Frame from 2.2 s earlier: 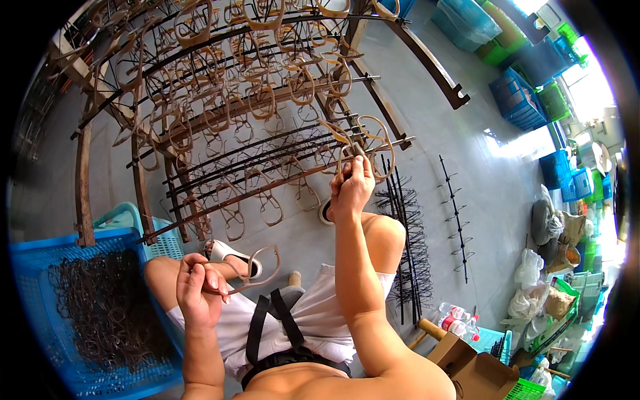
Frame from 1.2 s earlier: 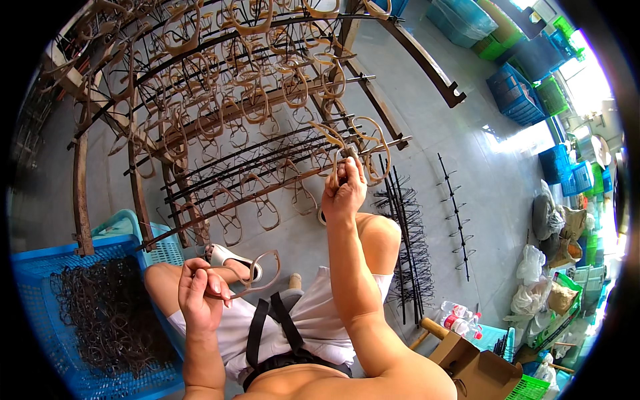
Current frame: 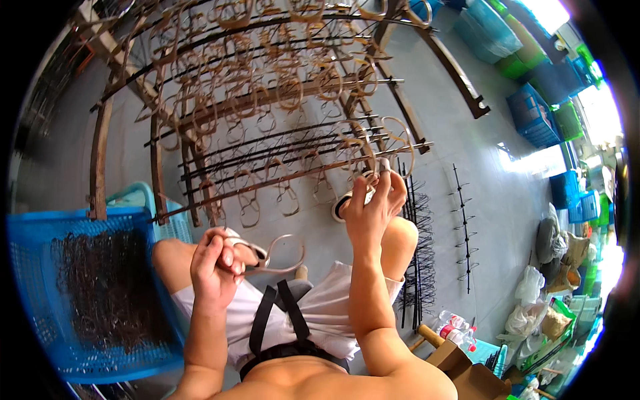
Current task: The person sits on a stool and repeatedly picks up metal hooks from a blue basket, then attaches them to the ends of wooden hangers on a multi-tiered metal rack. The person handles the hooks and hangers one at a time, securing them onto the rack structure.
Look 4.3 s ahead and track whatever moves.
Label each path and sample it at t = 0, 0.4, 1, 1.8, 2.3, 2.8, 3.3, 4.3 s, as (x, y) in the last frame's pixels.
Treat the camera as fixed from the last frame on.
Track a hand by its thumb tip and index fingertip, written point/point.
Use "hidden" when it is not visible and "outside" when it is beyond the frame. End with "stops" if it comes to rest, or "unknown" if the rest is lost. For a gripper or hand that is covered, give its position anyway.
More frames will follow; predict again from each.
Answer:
brown eyeglass frame: (268, 256) (297, 219) (322, 160) (326, 160) (304, 166) (302, 167) (314, 162) hidden
left hand: (214, 238)/(223, 234) (262, 265)/(259, 251) (149, 261)/(146, 261) (150, 268)/(142, 270) (147, 286)/(142, 285) (148, 288)/(144, 283) (149, 272)/(146, 272) (173, 251)/(189, 244)
right hand: (357, 184)/(371, 169) (296, 245)/(283, 234) (339, 163)/(328, 164) (337, 164)/(327, 166) (320, 172)/(320, 166) (316, 171)/(316, 165) (329, 165)/(327, 161) (206, 293)/(202, 254)

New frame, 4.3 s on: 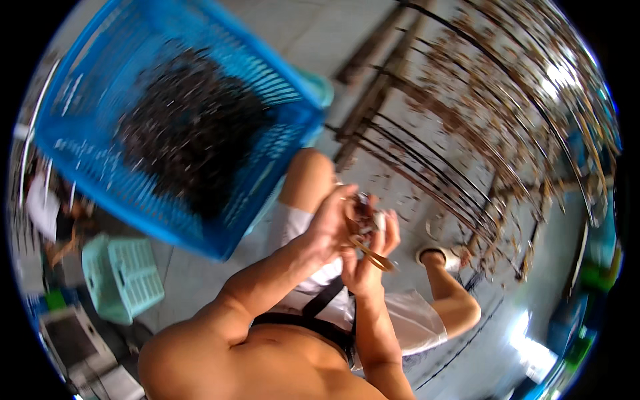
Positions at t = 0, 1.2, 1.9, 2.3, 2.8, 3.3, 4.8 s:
brown eyeglass frame: (368, 245) (468, 215) (466, 212) stops
brown eyeglass frame: hidden (217, 176) (213, 173) (220, 171) (221, 170) (225, 170) (431, 198)
left hand: (348, 183)/(369, 192) (212, 170)/(209, 170) (200, 157)/(211, 165) (211, 159)/(221, 167) (216, 159)/(224, 167) (220, 157)/(228, 166) (230, 175)/(223, 159)
right hand: (342, 244)/(380, 214) (472, 222)/(469, 218) (469, 223)/(470, 217) (469, 223)/(468, 215) (462, 222)/(461, 212) (456, 218)/(452, 210) (424, 216)/(422, 208)

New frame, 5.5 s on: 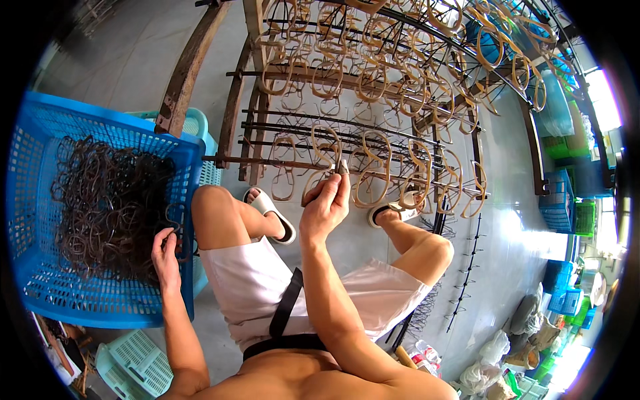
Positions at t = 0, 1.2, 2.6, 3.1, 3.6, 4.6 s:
brown eyeglass frame: (175, 230) (162, 226) (241, 145) (244, 145) (227, 151) (254, 169)
brown eyeglass frame: hidden hidden (206, 163) (209, 168) (213, 167) (139, 211)
left hand: (170, 236)/(170, 228) (161, 236)/(161, 227) (241, 175)/(238, 168) (247, 176)/(239, 169) (236, 173)/(235, 171) (149, 227)/(148, 216)
right hand: (338, 177)/(328, 176) (324, 179)/(337, 169) (276, 165)/(275, 159) (279, 164)/(280, 159) (264, 166)/(265, 163) (294, 247)/(296, 225)

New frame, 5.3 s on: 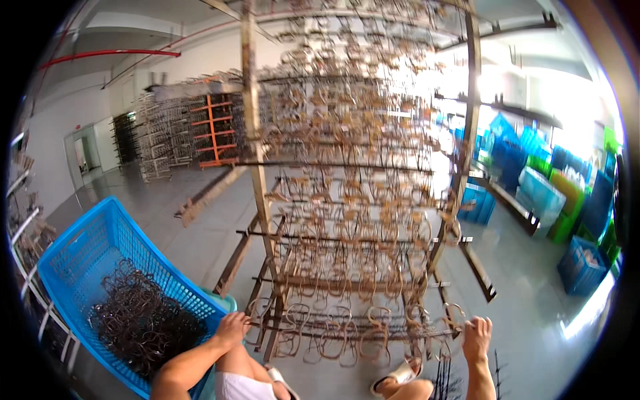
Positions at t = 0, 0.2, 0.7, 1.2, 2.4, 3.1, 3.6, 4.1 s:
metal hanging rod with hooks: (352, 337) (379, 314) (378, 61) (366, 93) (375, 116) stops
brown eyeglass frame: (417, 331) hidden hidden hidden hidden (444, 85) stops
left hand: (245, 327)/(244, 320) (209, 276)/(205, 260) (233, 82)/(225, 79) (215, 95)/(215, 90) (425, 109)/(423, 125) (449, 115)/(432, 104) (449, 96)/(443, 90) (446, 96)/(441, 94)
right hand: (465, 327)/(467, 324) (546, 295)/(549, 287) (543, 99)/(544, 98) (489, 107)/(491, 104) (451, 151)/(445, 133) (458, 81)/(461, 84) (455, 68)/(455, 76) (454, 73)/(454, 79)

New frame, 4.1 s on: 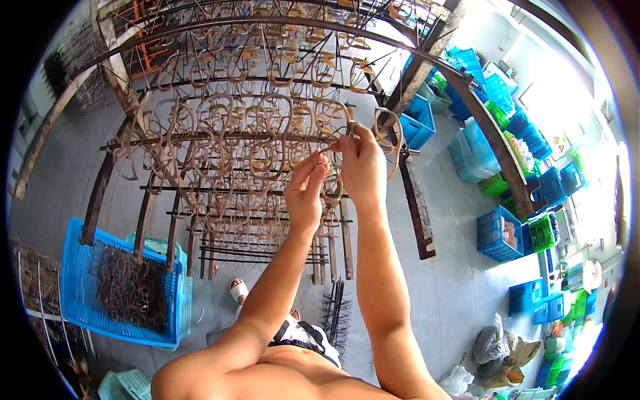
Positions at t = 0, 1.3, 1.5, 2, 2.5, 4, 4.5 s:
metal hanging rod with hooks: (265, 20) (315, 172) (318, 284) (266, 284) (266, 272) stops
brown eyeglass frame: hidden hidden hidden hidden hidden (177, 303) (192, 290)
left hand: (320, 169)/(320, 155) (125, 130)/(143, 114) (222, 268)/(219, 267) (207, 275)/(207, 274) (202, 271)/(203, 271) (174, 307)/(171, 301) (184, 293)/(180, 286)
right hand: (346, 138)/(352, 131) (518, 291)/(521, 276) (454, 301)/(457, 302) (342, 284)/(338, 282) (331, 266)/(327, 266) (182, 305)/(180, 301) (206, 293)/(205, 290)

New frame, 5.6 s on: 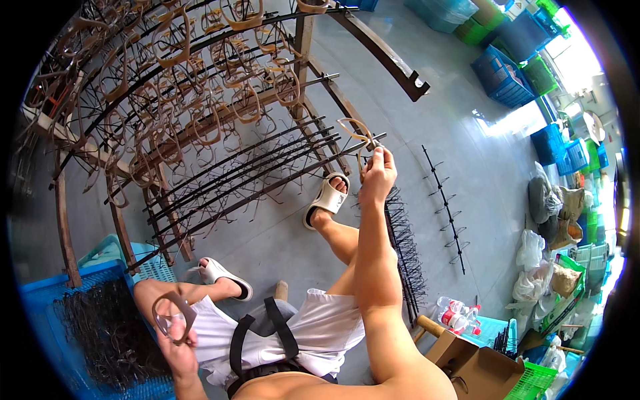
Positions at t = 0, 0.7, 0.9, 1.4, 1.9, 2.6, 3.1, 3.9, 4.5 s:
brown eyeglass frame: (360, 142) (360, 145) (357, 143) (336, 143) (340, 146) stops
brown eyeglass frame: (174, 316) (259, 291) (254, 286) (236, 278) (249, 267) (249, 268) (325, 157) (303, 160) (300, 160)
brown eyeglass frame: hidden hidden hidden hidden hidden hidden (250, 273) (220, 323) (210, 327)
left hand: (172, 319)/(179, 318) (240, 315)/(241, 306) (234, 316)/(241, 309) (229, 317)/(238, 315) (254, 314)/(258, 306) (253, 311)/(261, 303) (251, 304)/(246, 281) (206, 331)/(199, 315) (194, 328)/(192, 321)
right hand: (380, 148)/(373, 147) (378, 152)/(373, 148) (374, 151)/(369, 147) (355, 150)/(350, 145) (361, 148)/(357, 141) (355, 163)/(372, 153) (338, 170)/(340, 159) (326, 164)/(317, 164) (320, 169)/(313, 168)

